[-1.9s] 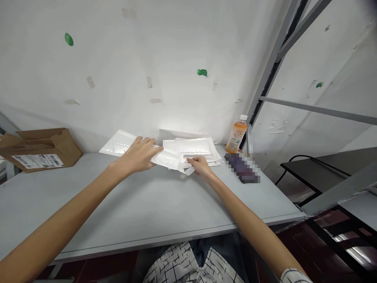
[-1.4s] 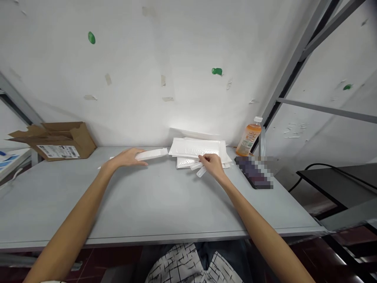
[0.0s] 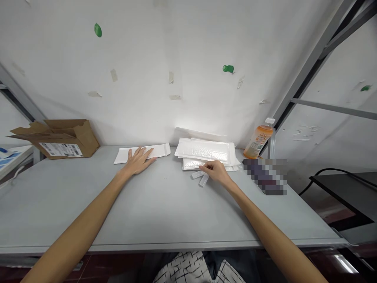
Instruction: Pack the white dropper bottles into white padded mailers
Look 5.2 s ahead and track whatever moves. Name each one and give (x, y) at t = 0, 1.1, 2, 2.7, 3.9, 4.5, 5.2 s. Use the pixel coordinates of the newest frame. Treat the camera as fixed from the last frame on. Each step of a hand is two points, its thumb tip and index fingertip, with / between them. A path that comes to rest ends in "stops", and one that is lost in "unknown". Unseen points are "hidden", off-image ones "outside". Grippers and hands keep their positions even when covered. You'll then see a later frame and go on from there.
white padded mailer: (204, 150) (204, 150) (204, 150) (204, 150) (203, 148) (200, 148) (190, 136)
small white dropper bottle: (197, 175) (188, 178) stops
small white dropper bottle: (204, 180) (194, 178) stops
left hand: (155, 157)/(153, 149) (192, 182)/(191, 181) (191, 185)/(193, 181) (195, 184)/(195, 174) (152, 148)/(152, 144) (197, 157)/(202, 140) (184, 134)/(199, 133)
right hand: (198, 166)/(206, 174) (187, 178)/(187, 175) (189, 179)/(187, 173) (199, 162)/(200, 162) (222, 157)/(214, 151) (215, 155)/(206, 148) (226, 146)/(221, 146)

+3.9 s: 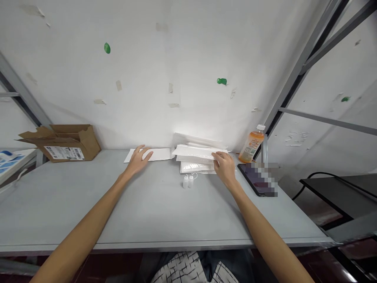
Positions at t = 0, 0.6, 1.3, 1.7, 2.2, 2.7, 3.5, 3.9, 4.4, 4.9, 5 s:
white padded mailer: (200, 153) (198, 152) (189, 141) (196, 143) (197, 140) (194, 140) (193, 138) (191, 137) (179, 136) (183, 142) (182, 141)
left hand: (152, 152)/(152, 149) (194, 160)/(199, 144) (182, 139)/(196, 138) (193, 142)/(199, 143) (195, 140)/(200, 140) (194, 141)/(201, 140) (196, 141)/(201, 140) (190, 137)/(198, 138) (178, 138)/(189, 137) (181, 141)/(189, 142) (181, 141)/(187, 143)
right hand: (218, 160)/(210, 155) (211, 158)/(202, 152) (221, 150)/(216, 151) (217, 155)/(216, 156) (219, 154)/(219, 156) (217, 156)/(217, 158) (216, 157)/(217, 159) (218, 152)/(219, 158) (215, 151)/(217, 157) (211, 155)/(211, 163) (211, 156)/(210, 164)

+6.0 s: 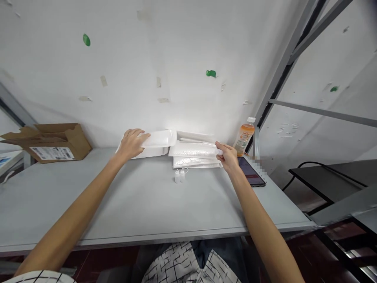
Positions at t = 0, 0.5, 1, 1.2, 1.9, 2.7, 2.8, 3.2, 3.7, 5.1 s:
white padded mailer: (148, 140) (143, 145) (138, 149) (134, 148) stops
small white dropper bottle: (177, 177) (177, 177) (177, 177) (177, 177) (174, 175) (170, 174) stops
small white dropper bottle: hidden hidden hidden (196, 170) (187, 177) (183, 175) stops
small white dropper bottle: hidden hidden (208, 162) (206, 172) (197, 182) (193, 183) (193, 183) (194, 184) (200, 175) (192, 170)
left hand: (142, 143)/(149, 137) (132, 148)/(138, 144) (143, 152)/(146, 148) (170, 165)/(171, 159) (182, 181)/(180, 179) (179, 180)/(178, 179) (179, 180)/(178, 178) (179, 179)/(180, 176) (178, 178)/(179, 174) (174, 180)/(168, 178)
right hand: (213, 142)/(219, 148) (207, 146)/(212, 150) (200, 152)/(206, 156) (194, 162)/(200, 164) (186, 172)/(186, 174) (183, 173)/(181, 172) (183, 173)/(181, 172) (183, 173)/(182, 171) (188, 166)/(190, 162) (190, 173)/(185, 169)

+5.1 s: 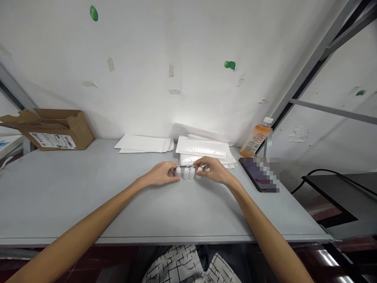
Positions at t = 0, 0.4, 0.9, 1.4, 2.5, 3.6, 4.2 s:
white padded mailer: (203, 146) (203, 146) (203, 146) (203, 146) (202, 141) (202, 124) (200, 127)
left hand: (181, 179)/(175, 176) (184, 179)/(174, 177) (184, 179)/(175, 177) (183, 180)/(183, 170) (176, 146)/(174, 146) (196, 125)/(206, 122) (201, 128)/(206, 128)
right hand: (198, 172)/(193, 167) (195, 177)/(191, 169) (192, 179)/(188, 168) (214, 155)/(212, 150) (225, 149)/(219, 145) (228, 147)/(223, 147) (224, 148)/(219, 150)

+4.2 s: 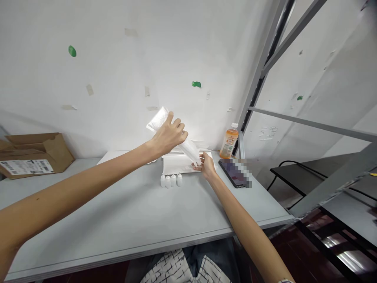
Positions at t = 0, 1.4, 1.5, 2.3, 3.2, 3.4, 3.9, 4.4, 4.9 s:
white padded mailer: (176, 138) (136, 144) (136, 145) (129, 157) (125, 158) stops
small white dropper bottle: hidden hidden hidden hidden hidden (182, 168) (178, 170) (180, 168) (171, 165)
small white dropper bottle: hidden (201, 161) (201, 162) (198, 164) hidden hidden hidden hidden (179, 166)
left hand: (177, 139)/(181, 138) (136, 148)/(133, 142) (134, 150)/(131, 144) (137, 161)/(134, 156) (187, 177)/(188, 159) (185, 175)/(188, 165) (181, 173)/(183, 175) (184, 169)/(185, 163) (175, 167)/(175, 164)
right hand: (203, 153)/(198, 156) (202, 154)/(201, 157) (202, 154)/(200, 158) (199, 153)/(196, 159) (189, 155)/(187, 161) (187, 156)/(186, 157) (180, 159)/(182, 163) (189, 153)/(189, 158) (175, 163)/(179, 167)

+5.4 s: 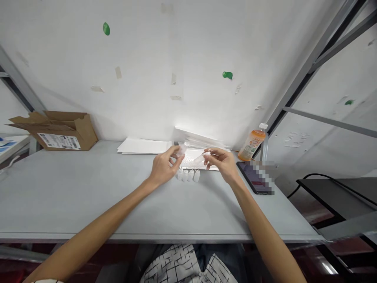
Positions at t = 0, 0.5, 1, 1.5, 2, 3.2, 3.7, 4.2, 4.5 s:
white padded mailer: (202, 157) (202, 157) (202, 157) (202, 157) (202, 157) (202, 157) (203, 148) (201, 149) (201, 152)
small white dropper bottle: (180, 151) (172, 170) (175, 173) stops
small white dropper bottle: (199, 160) (207, 174) (203, 175) stops
left hand: (184, 157)/(182, 151) (175, 174)/(173, 171) (175, 179)/(172, 178) (179, 181)/(179, 175) (186, 181)/(184, 169) (180, 165)/(180, 157) (171, 156)/(176, 155) (175, 162)/(176, 154) (190, 160)/(195, 143)
right hand: (205, 156)/(205, 155) (207, 176)/(208, 173) (204, 182)/(202, 176) (198, 182)/(199, 176) (197, 180)/(200, 179) (213, 164)/(211, 156) (218, 156)/(214, 151) (215, 156)/(212, 151) (210, 156)/(205, 150)

